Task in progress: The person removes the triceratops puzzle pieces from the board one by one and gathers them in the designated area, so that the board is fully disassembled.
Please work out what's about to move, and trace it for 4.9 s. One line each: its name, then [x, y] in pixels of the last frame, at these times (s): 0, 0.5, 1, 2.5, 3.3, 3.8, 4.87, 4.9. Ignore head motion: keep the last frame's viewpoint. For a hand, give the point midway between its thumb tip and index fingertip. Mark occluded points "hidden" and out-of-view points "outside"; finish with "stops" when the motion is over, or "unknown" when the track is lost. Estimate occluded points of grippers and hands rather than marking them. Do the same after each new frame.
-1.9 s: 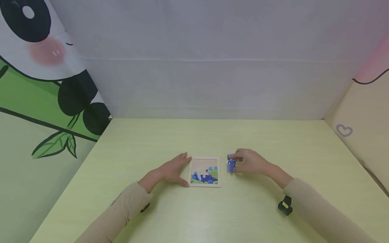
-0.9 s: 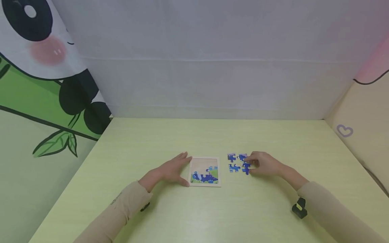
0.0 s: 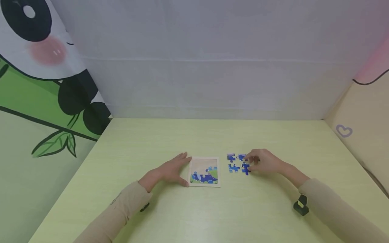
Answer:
light blue and green jigsaw piece: [212, 171] [212, 171] [212, 171] [212, 170] [213, 170] [228, 165] [258, 168] [258, 168]
right hand: [240, 164] [222, 163] [206, 170] [207, 170] [208, 169] [224, 164] [255, 169] [255, 169]

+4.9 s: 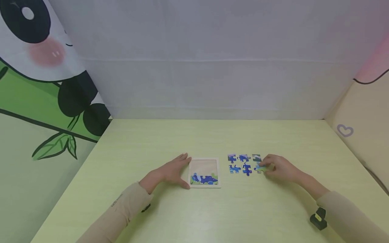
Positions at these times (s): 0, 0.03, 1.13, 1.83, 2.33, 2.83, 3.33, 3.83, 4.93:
green corner jigsaw piece with blue patch: [195, 179] [195, 179] [195, 179] [195, 179] [195, 179] [197, 175] [196, 175] [196, 174] [226, 169]
right hand: [256, 169] [256, 169] [251, 167] [212, 166] [196, 171] [192, 174] [192, 174] [192, 170] [222, 164]

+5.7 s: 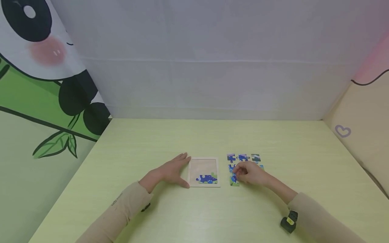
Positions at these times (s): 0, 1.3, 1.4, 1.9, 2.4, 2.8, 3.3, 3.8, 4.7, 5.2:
wide blue jigsaw piece with green edge: [204, 180] [204, 180] [204, 180] [204, 180] [204, 179] [204, 178] [205, 179] [205, 176] [241, 174] [249, 180]
right hand: [229, 175] [216, 172] [211, 173] [199, 178] [199, 178] [198, 178] [200, 175] [202, 173] [236, 171] [245, 177]

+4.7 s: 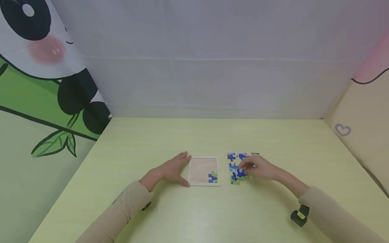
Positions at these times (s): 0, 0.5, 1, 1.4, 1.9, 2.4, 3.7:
wide blue jigsaw piece with green edge: [241, 173] [249, 179] [249, 179] [249, 179] [249, 180] [249, 180] hidden
right hand: [236, 170] [245, 176] [244, 176] [244, 176] [244, 174] [224, 171] [207, 176]

